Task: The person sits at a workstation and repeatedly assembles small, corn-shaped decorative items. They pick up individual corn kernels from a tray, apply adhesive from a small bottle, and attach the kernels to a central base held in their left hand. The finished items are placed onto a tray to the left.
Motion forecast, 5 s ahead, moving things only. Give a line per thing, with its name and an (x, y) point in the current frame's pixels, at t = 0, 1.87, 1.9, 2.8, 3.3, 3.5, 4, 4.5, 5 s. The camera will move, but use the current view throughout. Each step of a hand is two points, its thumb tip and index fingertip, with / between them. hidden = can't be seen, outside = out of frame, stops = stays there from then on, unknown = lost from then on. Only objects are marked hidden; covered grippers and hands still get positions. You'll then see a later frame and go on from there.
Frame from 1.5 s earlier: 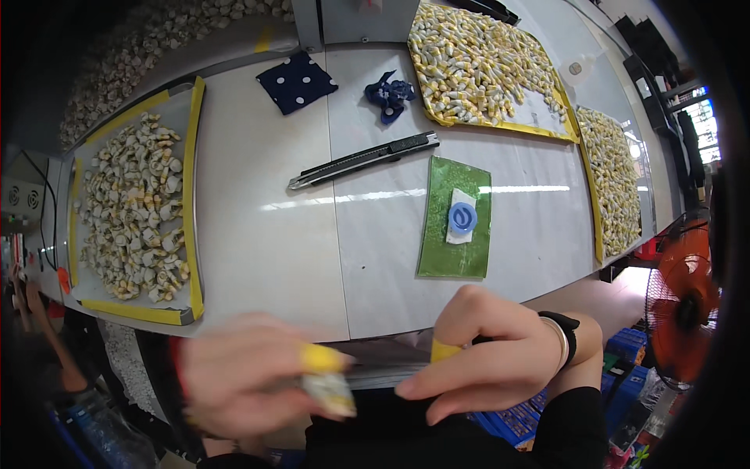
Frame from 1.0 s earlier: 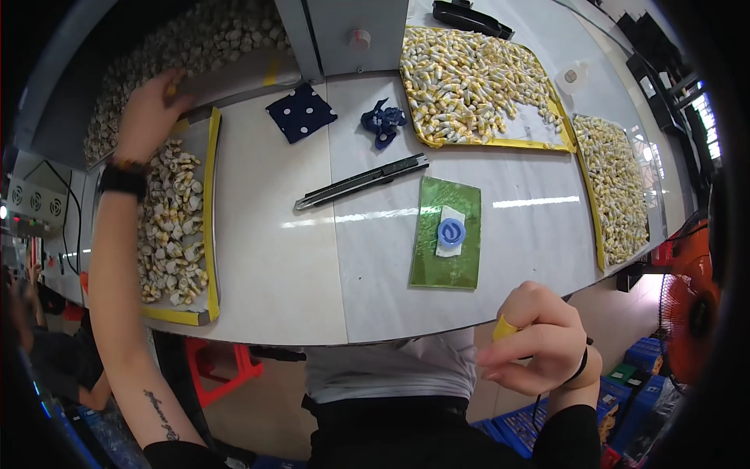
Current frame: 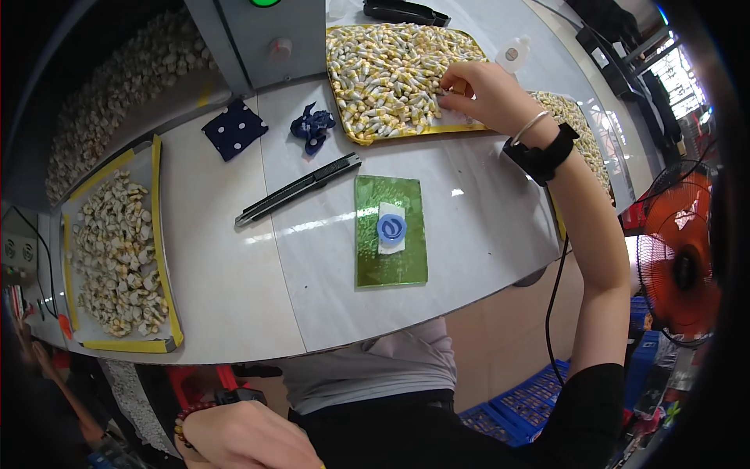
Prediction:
white and gold figurine base: hidden (339, 379) (340, 381) (360, 393) (364, 384) (363, 387) (337, 397) (333, 390) (343, 392)
white and yellow kernel-shaped piece: hidden (402, 230) (400, 229) (382, 319) (366, 385) (379, 392) (357, 406) (350, 398) (364, 399)
left hand: outside (333, 396)/(356, 353) (335, 396)/(359, 354) (340, 386)/(369, 389) (370, 408)/(367, 370) (372, 408)/(366, 374) (355, 411)/(344, 374) (348, 408)/(337, 368) (353, 417)/(346, 373)
right hand: (450, 99)/(451, 89) (435, 237)/(421, 228) (431, 237)/(420, 226) (372, 376)/(368, 361) (397, 372)/(374, 368) (401, 384)/(385, 384) (528, 211)/(522, 172) (569, 154)/(571, 148) (491, 210)/(490, 204)

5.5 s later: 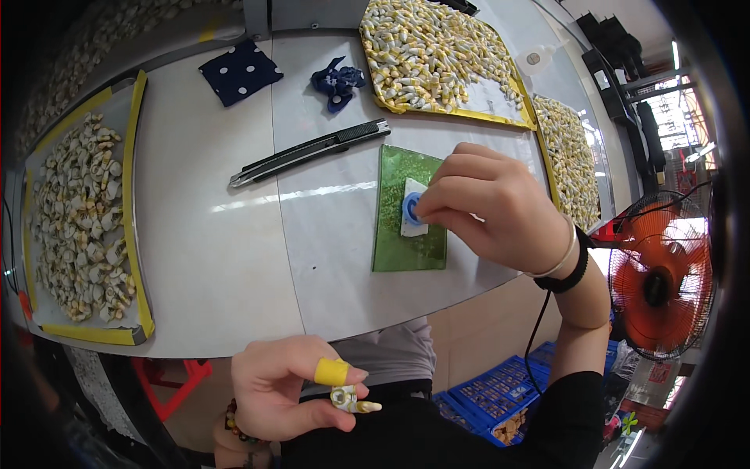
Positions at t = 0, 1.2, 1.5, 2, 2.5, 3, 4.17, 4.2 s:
white and gold figurine base: (343, 399) (382, 404) (382, 404) (367, 388) (378, 397) (297, 419) hidden hidden
white and yellow kernel-shaped piece: (368, 407) (402, 408) (402, 407) (373, 412) (389, 410) (308, 435) hidden hidden
white and yellow kernel-shaped piece: (416, 211) (390, 388) (390, 386) (391, 403) (376, 392) (312, 423) hidden hidden
left hand: (354, 430)/(342, 373) (397, 411)/(381, 379) (396, 408)/(382, 378) (393, 411)/(361, 362) (378, 413)/(377, 378) (302, 417)/(288, 389) unknown
right hand: (437, 213)/(433, 208) (409, 387)/(415, 376) (411, 386)/(410, 372) (417, 391)/(414, 384) (399, 404)/(397, 386) (408, 421)/(396, 389) (517, 292)/(531, 282) (522, 282)/(536, 273)

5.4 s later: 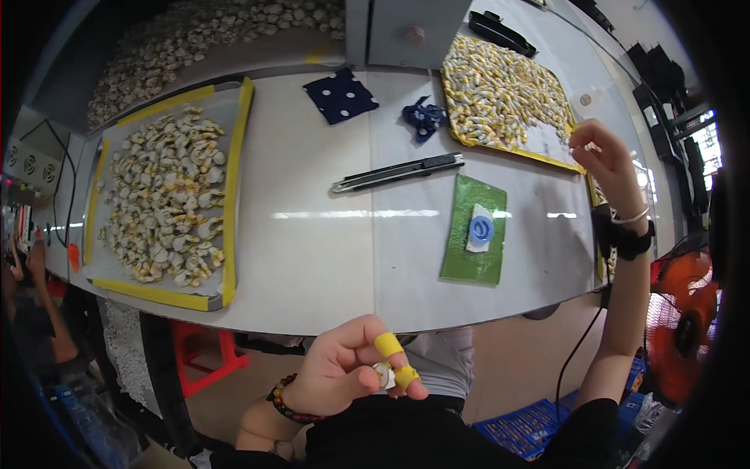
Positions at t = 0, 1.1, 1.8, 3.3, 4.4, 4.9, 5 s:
white and gold figurine base: (383, 375) (404, 366) (416, 374) (435, 381) (390, 364) stops
white and yellow kernel-shaped piece: hidden (483, 225) (439, 354) (455, 385) (403, 375) stops
white and yellow kernel-shaped piece: hidden hidden hidden hidden (586, 205) (548, 218) (539, 221)
left hand: (369, 379)/(396, 357) (394, 379)/(416, 351) (394, 353)/(429, 370) (443, 400)/(441, 361) (398, 387)/(399, 343) (391, 391)/(394, 346) (391, 391)/(394, 346)
right hand: (574, 151)/(574, 146) (509, 232)/(500, 222) (461, 341)/(460, 341) (494, 372)/(492, 369) (597, 206)/(591, 194) (502, 236)/(498, 228) (494, 243)/(490, 236)

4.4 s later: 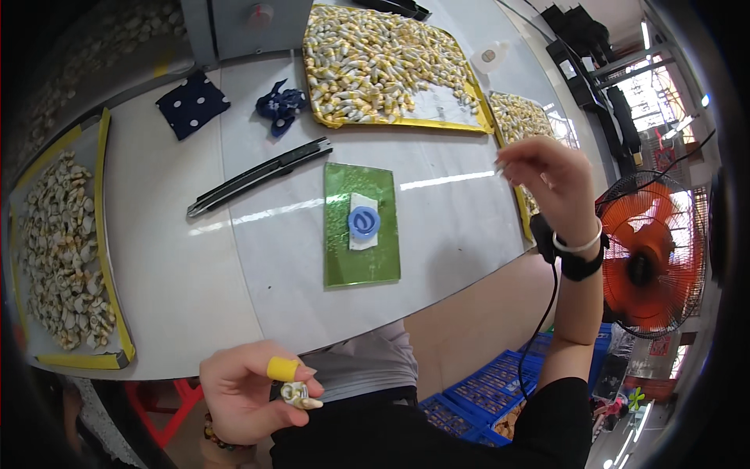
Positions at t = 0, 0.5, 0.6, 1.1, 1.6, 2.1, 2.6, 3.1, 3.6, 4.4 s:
white and gold figurine base: (294, 394) (291, 397) (291, 397) (310, 404) (332, 410) (347, 412) (334, 396) (341, 403) hidden hidden
white and yellow kernel-shaped piece: (312, 403) (308, 408) (309, 408) (337, 414) (360, 415) (371, 415) (351, 411) (350, 415) hidden hidden
white and yellow kernel-shaped piece: (499, 168) (451, 191) (439, 197) (368, 232) (341, 395) (350, 394) (346, 390) (336, 396) hidden hidden
left hand: (309, 417)/(298, 368) (305, 422)/(294, 374) (305, 422)/(294, 374) (344, 434)/(301, 383) (358, 421)/(323, 392) (369, 417)/(343, 390) (356, 394)/(319, 368) (339, 421)/(337, 383) (59, 301)/(41, 268) (33, 152)/(28, 121)
right hand: (514, 167)/(504, 155) (395, 223)/(388, 216) (388, 233)/(380, 226) (393, 244)/(381, 242) (360, 387)/(365, 382) (360, 398)/(375, 391) (365, 394)/(363, 384) (366, 405)/(354, 393) (418, 376)/(413, 331) (458, 318)/(461, 296)

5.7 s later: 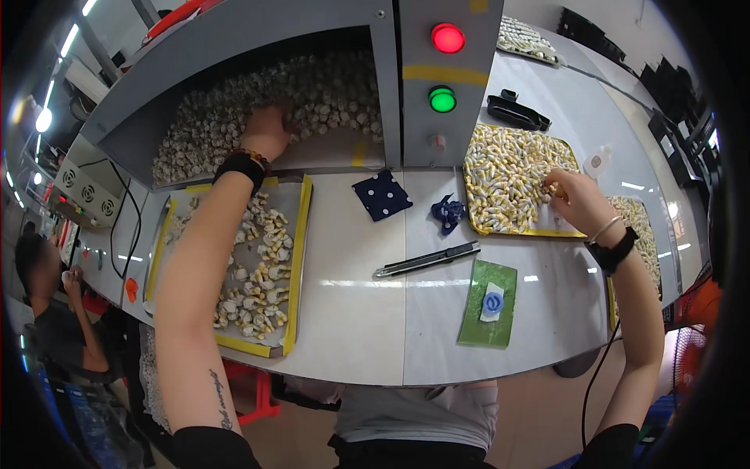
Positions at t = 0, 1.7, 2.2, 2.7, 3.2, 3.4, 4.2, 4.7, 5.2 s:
white and gold figurine base: hidden (425, 429) (439, 405) (445, 419) (449, 410) (448, 408) (458, 402) (417, 364) (382, 364)
white and yellow kernel-shaped piece: hidden (494, 300) hidden hidden hidden (458, 413) (472, 407) hidden hidden
left hand: (292, 124)/(290, 107) (401, 443)/(442, 420) (423, 400)/(450, 399) (433, 407)/(458, 413) (448, 428)/(457, 400) (450, 429)/(456, 394) (455, 416)/(459, 399) (420, 369)/(418, 363) (416, 358)/(414, 357)
right hand: (559, 196)/(554, 186) (510, 304)/(506, 299) (500, 357)/(489, 348) (462, 405)/(461, 392) (472, 409)/(466, 395) (481, 404)/(472, 401) (510, 393)/(502, 392) (627, 286)/(630, 276) (639, 289)/(643, 292)

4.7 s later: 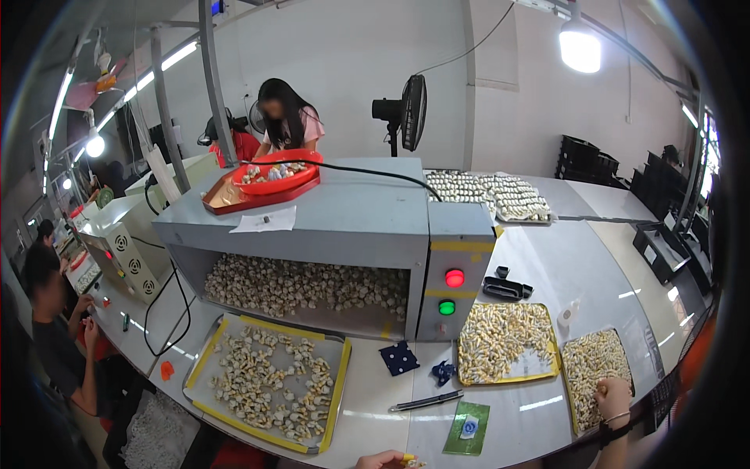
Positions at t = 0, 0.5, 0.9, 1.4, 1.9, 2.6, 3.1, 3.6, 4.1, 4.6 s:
white and gold figurine base: (412, 464) (386, 464) (365, 463) (340, 459) (335, 457) (391, 450) (391, 452) (392, 462) (420, 463) (428, 461)
white and yellow kernel-shaped piece: hidden hidden hidden hidden hidden hidden (398, 456) (413, 458) (429, 460) (436, 467)
white and yellow kernel-shaped piece: hidden hidden hidden hidden hidden hidden (526, 437) (475, 424) (466, 427) (447, 460)
left hand: (415, 467)/(413, 464) (412, 461)/(410, 461) (387, 461)/(385, 457) (342, 459)/(344, 453) (342, 455)/(342, 450) (404, 451)/(404, 447) (390, 455)/(388, 449) (385, 463)/(395, 459) (413, 454)/(426, 464) (429, 468)/(434, 456)
right hand: (599, 395)/(601, 387) (603, 395)/(606, 396) (537, 430)/(537, 426) (533, 436)/(535, 434) (533, 437)/(536, 434) (538, 431)/(541, 424) (530, 437)/(528, 430) (488, 430)/(485, 426) (477, 435)/(472, 428) (454, 463)/(456, 453)

